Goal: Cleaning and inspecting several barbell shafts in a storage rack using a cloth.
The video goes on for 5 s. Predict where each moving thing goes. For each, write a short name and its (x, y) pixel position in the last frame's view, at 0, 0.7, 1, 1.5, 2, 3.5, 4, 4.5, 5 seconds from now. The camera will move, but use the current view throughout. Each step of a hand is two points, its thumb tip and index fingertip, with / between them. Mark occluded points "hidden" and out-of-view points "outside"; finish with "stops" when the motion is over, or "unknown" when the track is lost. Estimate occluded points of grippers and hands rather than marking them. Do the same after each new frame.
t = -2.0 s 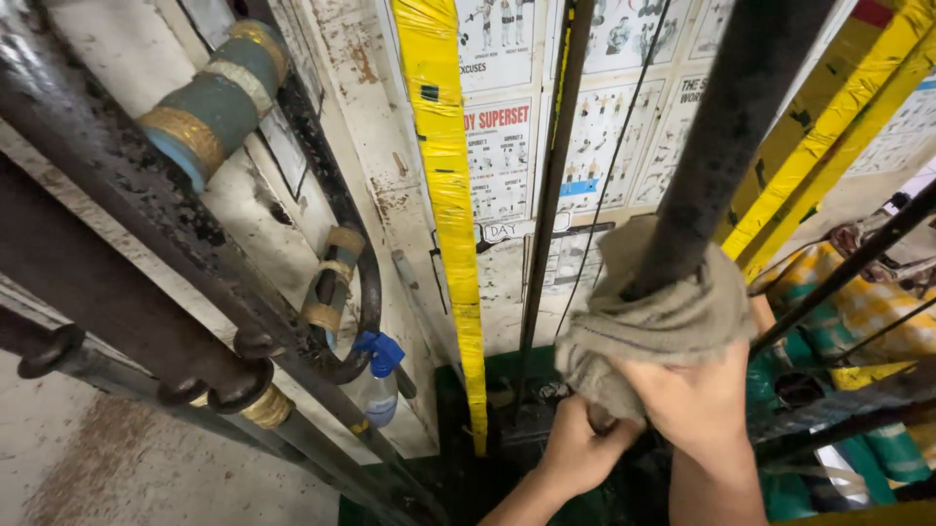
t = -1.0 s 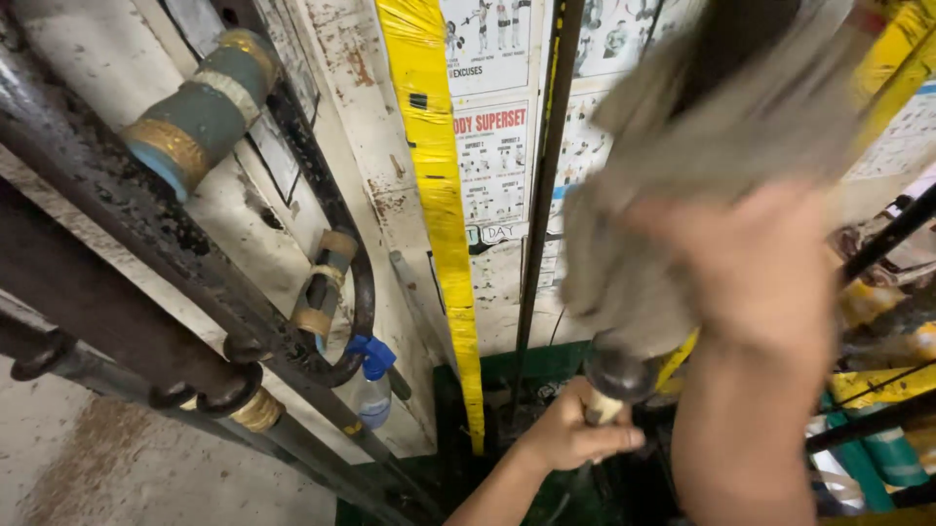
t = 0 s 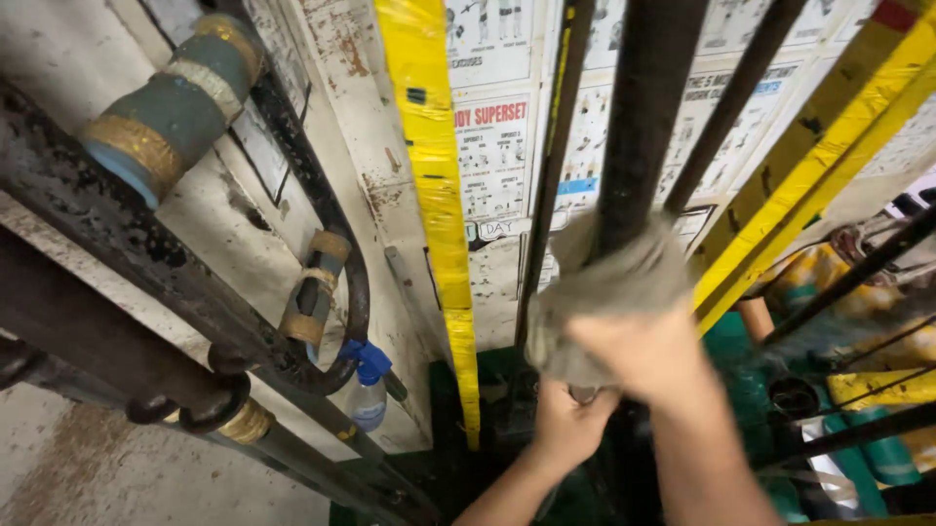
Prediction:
grey-beige cloth: (611, 292) (657, 144) (589, 291) (645, 72) (587, 253) (567, 294) (582, 164) (621, 318) (569, 368)
straight barbell with grey shaft and dark sleeves: (617, 241) (609, 349) (591, 236) (592, 327) (571, 362) (567, 242) (579, 347) (556, 302) (579, 305)
left hand: (629, 391)/(612, 378) (623, 438)/(598, 431) (602, 361)/(583, 389) (609, 415)/(585, 408) (596, 359)/(591, 351) (598, 378)/(593, 347) (602, 429)/(572, 423) (585, 375)/(574, 355) (593, 396)/(577, 341)
right hand: (574, 311)/(599, 255) (628, 106)/(656, 66) (536, 308)/(588, 219) (584, 58)/outside (531, 253)/(568, 180) (513, 308)/(528, 268) (556, 90)/(559, 68) (601, 318)/(624, 287) (536, 343)/(551, 304)

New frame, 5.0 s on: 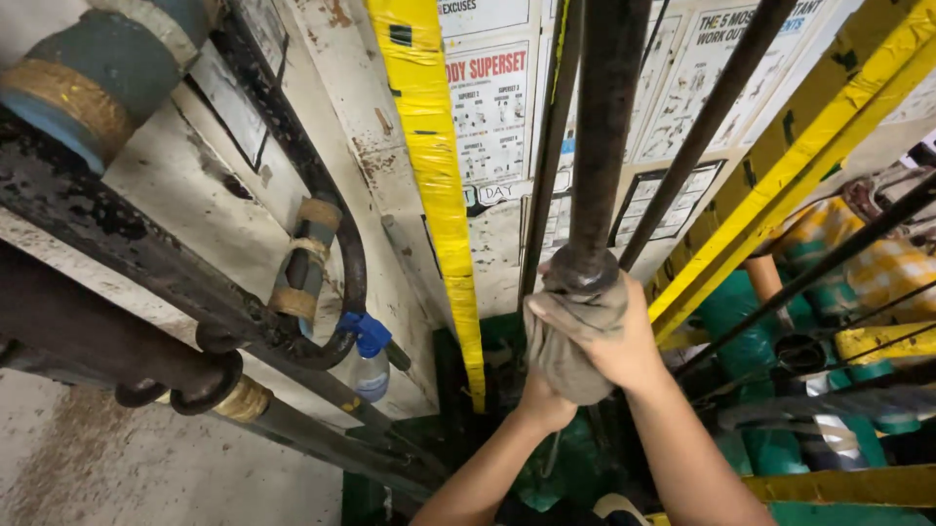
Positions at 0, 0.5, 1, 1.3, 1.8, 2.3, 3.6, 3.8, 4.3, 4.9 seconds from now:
grey-beige cloth: (573, 336) (555, 410) (568, 401) (568, 395) (578, 398) (580, 341) (598, 350) (603, 371) (597, 353) (596, 317)
straight barbell with grey shaft and dark sleeves: (582, 272) (585, 282) (603, 303) (597, 312) (607, 331) (529, 301) (593, 274) (577, 288) (592, 303) (634, 301)
left hand: (598, 364)/(581, 309) (568, 450)/(571, 409) (535, 386)/(541, 378) (547, 357)/(536, 337) (622, 425)/(600, 369) (579, 330)/(565, 301) (561, 300)/(586, 277) (629, 303)/(602, 296) (598, 367)/(594, 310) (571, 394)/(590, 318)
right hand: (538, 312)/(553, 271) (546, 390)/(552, 367) (555, 404)/(560, 369) (560, 408)/(569, 373) (579, 400)/(587, 340) (587, 397)/(603, 323) (603, 346)/(583, 317) (596, 365)/(596, 329) (615, 352)/(625, 330) (590, 337)/(627, 293)

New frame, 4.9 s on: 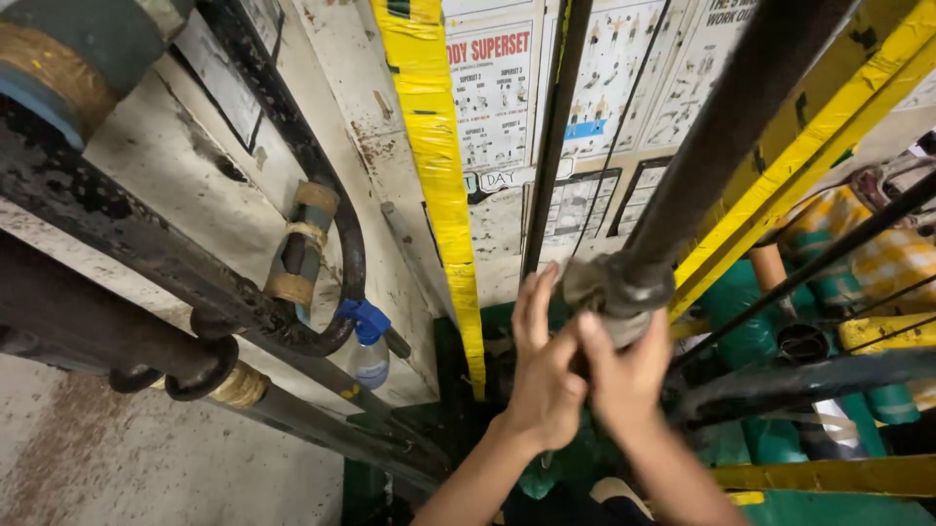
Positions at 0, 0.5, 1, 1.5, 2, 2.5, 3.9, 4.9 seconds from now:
grey-beige cloth: (597, 300) hidden hidden hidden hidden hidden (598, 422) (541, 300)
straight barbell with grey shaft and dark sleeves: (636, 283) (616, 287) (593, 252) (646, 239) (655, 188) (656, 111) (565, 301) (593, 256)
left hand: (571, 379)/(591, 301) (649, 325)/(626, 291) (615, 323)/(598, 341) (613, 339)/(599, 360) (668, 333)/(637, 379) (623, 326)/(601, 361) (581, 359)/(570, 383) (576, 350)/(577, 334)
right hand: (590, 320)/(629, 275) (570, 326)/(575, 307) (533, 402)/(536, 394) (572, 386)/(557, 386) (538, 467)/(533, 437) (495, 448)/(500, 432) (576, 397)/(576, 365) (553, 317)/(573, 277)

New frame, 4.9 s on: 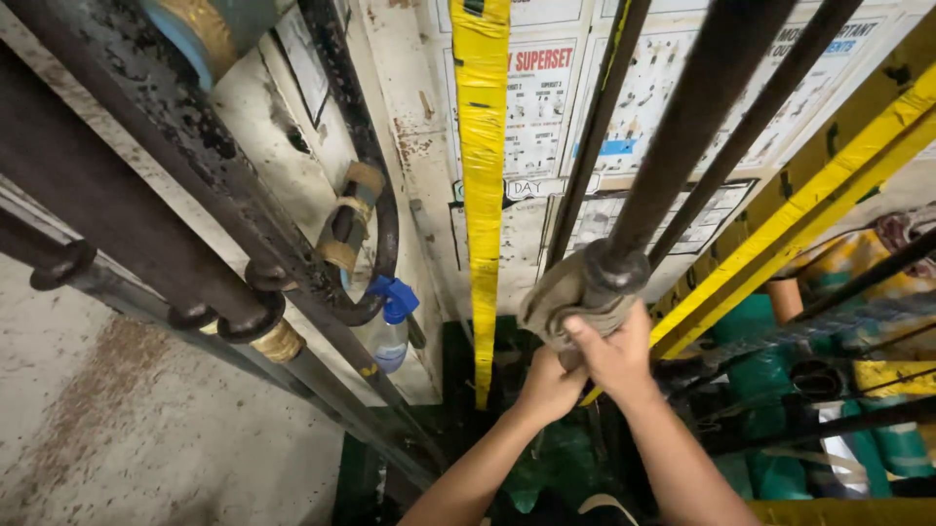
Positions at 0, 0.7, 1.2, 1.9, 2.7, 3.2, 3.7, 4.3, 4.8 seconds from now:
grey-beige cloth: (563, 304) (651, 206) (654, 210) (754, 154) (575, 331) (576, 371) (570, 441) (571, 384) (540, 444)
straight barbell with grey shaft and dark sleeves: (616, 269) (597, 328) (591, 348) (643, 317) (619, 276) (615, 268) (564, 283) (552, 285) (548, 296)
left hand: (590, 360)/(592, 345) (603, 355)/(602, 353) (598, 370)/(604, 359) (613, 378)/(616, 372) (602, 368)/(602, 338) (592, 389)/(578, 300) (594, 344)/(576, 349) (586, 354)/(572, 356) (581, 355)/(569, 353)
right hand: (574, 320)/(595, 285) (628, 250)/(693, 184) (637, 216)/(691, 145) (749, 116)/(852, 36) (571, 322)/(584, 300) (553, 363)/(557, 347) (557, 424)/(566, 407) (566, 389)/(563, 364) (549, 433)/(551, 411)

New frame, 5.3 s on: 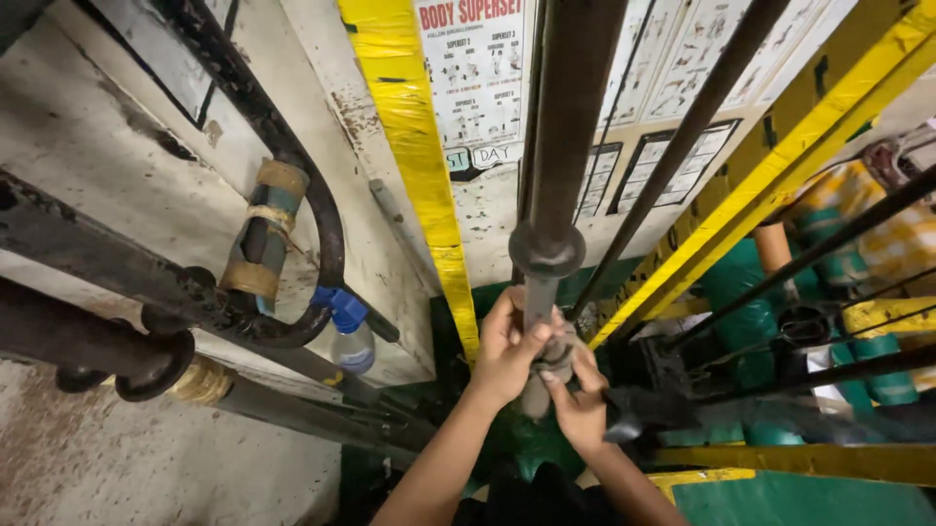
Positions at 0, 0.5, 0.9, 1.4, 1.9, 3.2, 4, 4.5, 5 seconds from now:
grey-beige cloth: (547, 368) (535, 389) (541, 387) (517, 414) hidden (537, 405) (547, 377) (554, 356) (557, 248)
straight barbell with grey shaft and dark sleeves: (547, 251) (538, 273) (521, 259) (444, 106) (524, 125) (462, 160) (543, 262) (563, 237) (583, 240)
left hand: (541, 323)/(541, 309) (540, 348)/(554, 339) (565, 340)/(543, 368) (544, 323)/(523, 340) (564, 351)/(538, 380) (560, 338)/(522, 377) (574, 355)/(554, 366) (547, 350)/(550, 319) (573, 361)/(575, 310)
right hand: (543, 371)/(559, 341) (514, 396)/(518, 359) (513, 393)/(516, 366) (507, 428)/(505, 414) (503, 432)/(504, 418) (503, 411)/(505, 398) (519, 390)/(522, 368) (528, 364)/(532, 351) (525, 260)/(557, 211)

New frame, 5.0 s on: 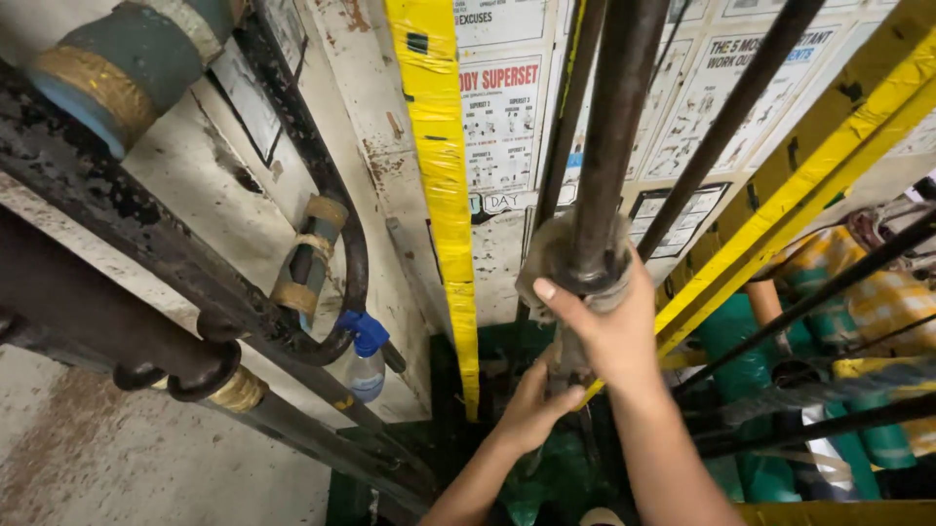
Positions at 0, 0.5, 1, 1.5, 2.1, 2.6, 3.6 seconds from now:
grey-beige cloth: (570, 278) (775, 259) (670, 228) outside (582, 331) (514, 387) (360, 517)
straight barbell with grey shaft and dark sleeves: (592, 273) (616, 297) (610, 342) (643, 325) (527, 292) (445, 353) outside
left hand: (580, 388)/(583, 341) (604, 398)/(593, 395) (617, 388)/(595, 404) (620, 401)/(595, 415) (551, 386)/(544, 396) (501, 417)/(492, 447) outside
right hand: (541, 287)/(571, 245) (852, 310)/(815, 199) (600, 225)/(638, 179) outside (569, 329)/(566, 320) (486, 478)/(471, 441) (353, 514)/(326, 510)

